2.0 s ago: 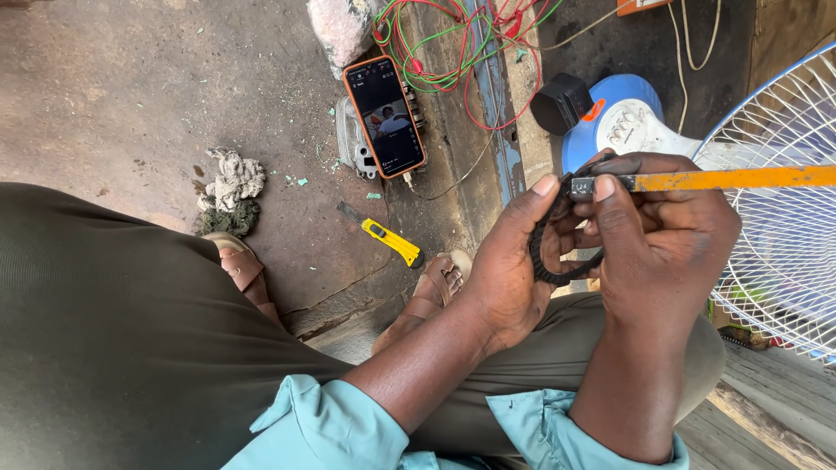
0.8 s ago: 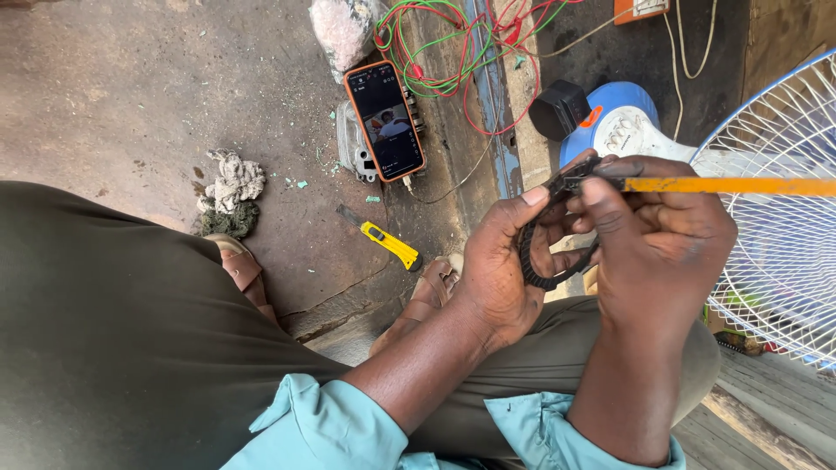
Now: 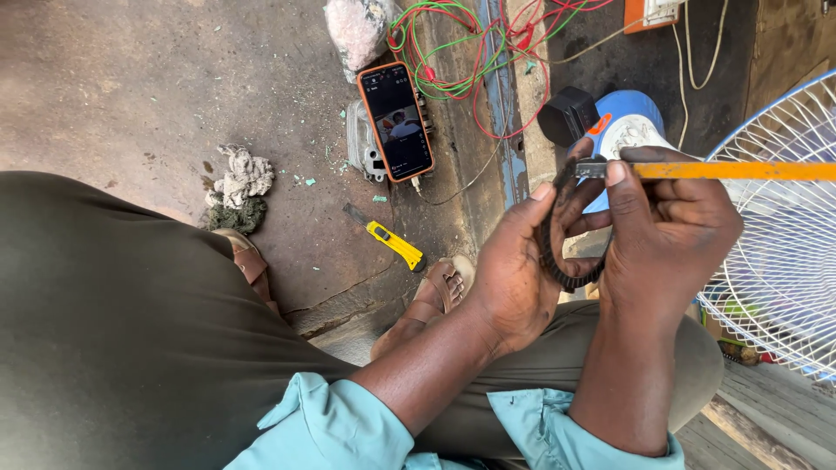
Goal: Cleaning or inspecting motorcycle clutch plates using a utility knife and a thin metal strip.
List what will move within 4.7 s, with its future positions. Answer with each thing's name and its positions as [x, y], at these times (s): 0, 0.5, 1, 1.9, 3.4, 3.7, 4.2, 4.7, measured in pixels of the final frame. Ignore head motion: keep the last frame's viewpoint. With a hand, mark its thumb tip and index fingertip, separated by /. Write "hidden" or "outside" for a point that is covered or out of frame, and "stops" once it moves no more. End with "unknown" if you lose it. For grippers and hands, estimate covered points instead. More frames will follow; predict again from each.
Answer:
orange hacksaw blade strip: [722, 171] [720, 187] [740, 192] [749, 197] [732, 192] [742, 196] [739, 201] [748, 202]
left hand: [545, 184]/[591, 148] [536, 182]/[600, 160] [525, 191]/[586, 159] [547, 194]/[597, 160] [553, 198]/[600, 157] [560, 199]/[610, 160] [548, 198]/[599, 160] [550, 207]/[598, 158]
right hand: [613, 164]/[632, 158] [631, 182]/[659, 168] [615, 183]/[636, 180] [639, 186]/[658, 183] [639, 183]/[668, 173] [656, 179]/[675, 181] [641, 177]/[662, 181] [651, 179]/[670, 180]

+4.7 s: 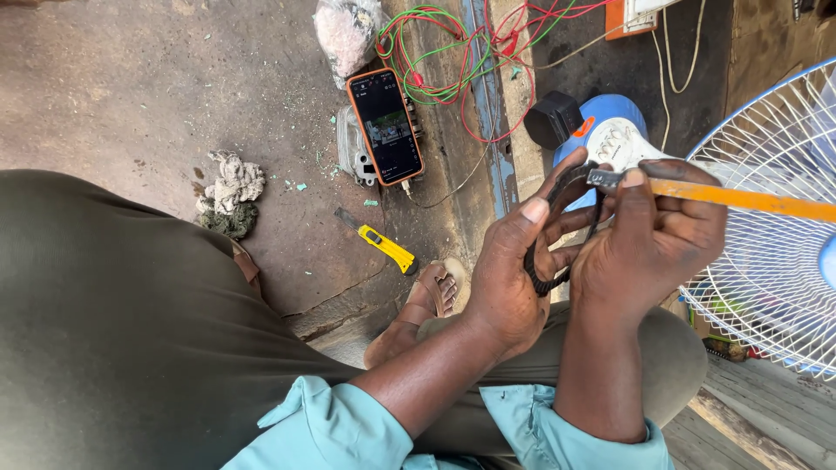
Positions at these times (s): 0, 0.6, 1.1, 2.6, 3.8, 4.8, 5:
orange hacksaw blade strip: [725, 196] [724, 199] [723, 197] [740, 209] [716, 206] stops
right hand: [633, 176]/[651, 176] [621, 172]/[637, 176] [616, 174]/[629, 168] [618, 181]/[626, 171] [624, 198]/[630, 180] [619, 189]/[631, 177] [618, 192]/[630, 177]

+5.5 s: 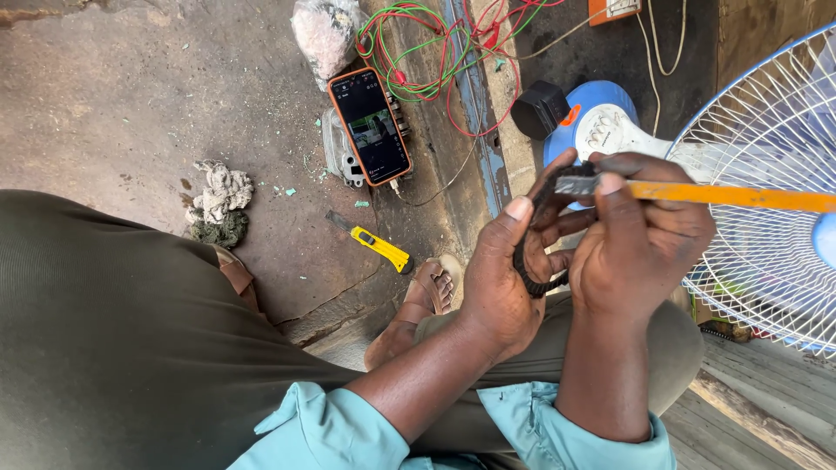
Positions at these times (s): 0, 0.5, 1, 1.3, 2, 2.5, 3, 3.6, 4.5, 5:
orange hacksaw blade strip: [705, 195] [707, 196] [718, 202] [724, 200] [770, 215] [761, 213] [753, 197] [726, 207] [808, 256] [700, 327]
left hand: [517, 202]/[570, 157] [508, 198]/[560, 152] [516, 202]/[571, 158] [523, 202]/[574, 158] [501, 201]/[563, 155] [512, 202]/[563, 157] [512, 198]/[563, 159] [502, 201]/[558, 153] [517, 211]/[607, 170] [511, 212]/[582, 160]
right hand: [610, 183]/[616, 167] [606, 180]/[613, 167] [631, 168]/[637, 160] [643, 172]/[647, 160] [636, 180]/[650, 170] [611, 177]/[621, 164] [607, 176]/[612, 166] [591, 186]/[596, 173] [703, 210]/[724, 204] [629, 195]/[653, 197]

